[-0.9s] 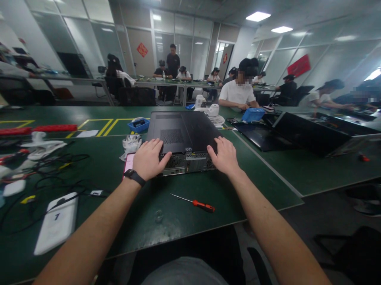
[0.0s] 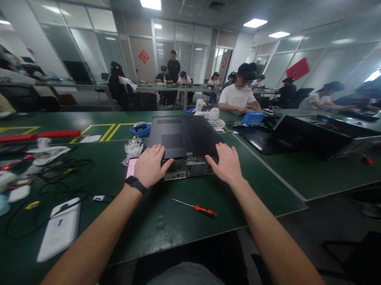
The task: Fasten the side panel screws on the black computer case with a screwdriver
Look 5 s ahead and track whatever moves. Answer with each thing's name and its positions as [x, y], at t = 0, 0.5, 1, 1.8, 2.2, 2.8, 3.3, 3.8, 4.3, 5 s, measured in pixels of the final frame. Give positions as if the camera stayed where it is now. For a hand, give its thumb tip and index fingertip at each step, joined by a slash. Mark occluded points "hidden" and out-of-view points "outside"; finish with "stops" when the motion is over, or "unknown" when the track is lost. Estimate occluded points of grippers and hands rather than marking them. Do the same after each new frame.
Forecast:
right hand: [208, 156]/[215, 144] [207, 158]/[215, 145] [208, 158]/[215, 146] [209, 158]/[216, 146] [208, 159]/[215, 146] [210, 160]/[216, 150] [211, 168]/[221, 149] [199, 150]/[203, 138] [203, 146]/[204, 135] [209, 146]/[210, 140]

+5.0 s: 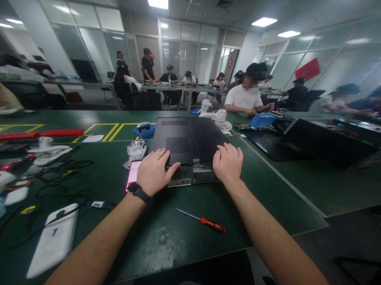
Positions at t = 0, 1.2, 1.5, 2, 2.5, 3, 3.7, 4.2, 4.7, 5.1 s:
orange and black screwdriver: [203, 220] [203, 220] [203, 220] [203, 220] [202, 220] [202, 215] [208, 208] [209, 206] [209, 200] [207, 203]
left hand: [178, 163]/[169, 151] [177, 161]/[162, 148] [177, 162]/[162, 149] [173, 167]/[161, 152] [174, 192]/[173, 184] [184, 214]/[184, 216] [188, 213]/[191, 211] [194, 201]/[194, 205] [190, 185]/[186, 185] [185, 182]/[184, 183]
right hand: [218, 152]/[218, 145] [222, 157]/[237, 149] [222, 157]/[237, 149] [226, 164]/[244, 153] [205, 221]/[207, 211] [203, 219]/[203, 216] [210, 211]/[210, 211] [211, 210]/[210, 209] [211, 206]/[210, 201] [211, 209]/[210, 204]

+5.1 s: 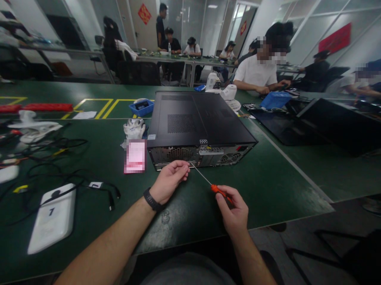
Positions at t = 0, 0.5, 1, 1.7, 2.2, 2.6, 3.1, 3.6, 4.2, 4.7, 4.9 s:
orange and black screwdriver: [214, 188] [213, 191] [213, 191] [218, 189] [217, 186] [216, 184] [219, 182] [220, 179] stops
small metal screw: [190, 163] [188, 167] [187, 166] [199, 155] [199, 149] [198, 149] hidden hidden hidden hidden hidden
left hand: [191, 166]/[189, 166] [190, 165]/[188, 164] [191, 165]/[189, 165] [203, 153]/[202, 155] [205, 148]/[203, 151] [203, 146]/[203, 151] [201, 156]/[199, 153] [176, 128]/[164, 117] [177, 132]/[166, 119] [167, 125]/[163, 117] [167, 125]/[163, 116]
right hand: [218, 194]/[217, 189] [218, 195]/[217, 191] [217, 195]/[217, 192] [220, 198]/[222, 192] [218, 194]/[220, 188] [216, 193]/[218, 187] [220, 194]/[222, 187] stops

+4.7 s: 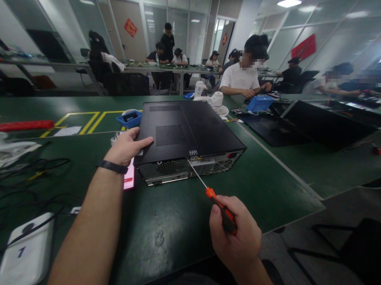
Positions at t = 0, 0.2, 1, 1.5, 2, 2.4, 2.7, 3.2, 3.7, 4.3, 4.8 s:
orange and black screwdriver: [210, 192] [210, 191] [208, 186] [208, 184] [205, 187] stops
left hand: [154, 137]/[150, 129] [155, 137]/[150, 128] [158, 133]/[151, 125] [177, 148]/[176, 136] [187, 157]/[185, 143] stops
right hand: [216, 207]/[215, 200] [215, 206]/[214, 199] [212, 200]/[213, 192] [213, 198]/[214, 190] [210, 204]/[211, 195] [212, 208]/[215, 197] [212, 206]/[213, 196] [213, 206]/[215, 196] [211, 207]/[214, 196] [215, 205]/[216, 198] [216, 205]/[216, 199]

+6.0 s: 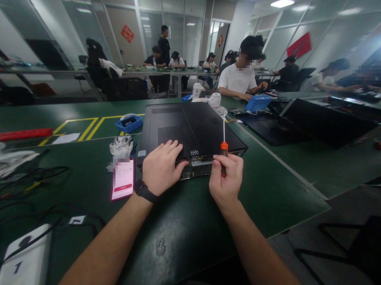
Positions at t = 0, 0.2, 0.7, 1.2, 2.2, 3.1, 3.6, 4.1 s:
orange and black screwdriver: [224, 146] [223, 137] [221, 137] [223, 133] [212, 175] [205, 174] stops
left hand: [185, 160]/[183, 146] [186, 160]/[183, 146] [185, 159]/[183, 146] [186, 152]/[184, 140] stops
right hand: [215, 162]/[213, 156] [214, 151]/[212, 148] [212, 150]/[210, 146] [211, 146]/[214, 139] [220, 194]/[213, 182] [213, 201]/[203, 182] [210, 201]/[204, 186] [209, 201]/[203, 192]

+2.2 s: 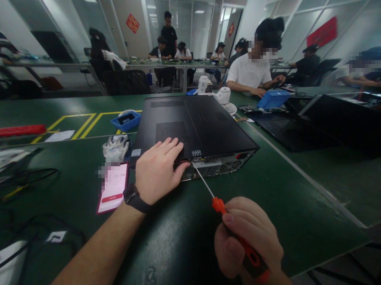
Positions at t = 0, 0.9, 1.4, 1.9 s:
orange and black screwdriver: [217, 204] [207, 203] stops
right hand: [228, 235]/[219, 217] [218, 251]/[205, 215] [213, 252]/[205, 222] [212, 247]/[203, 232]

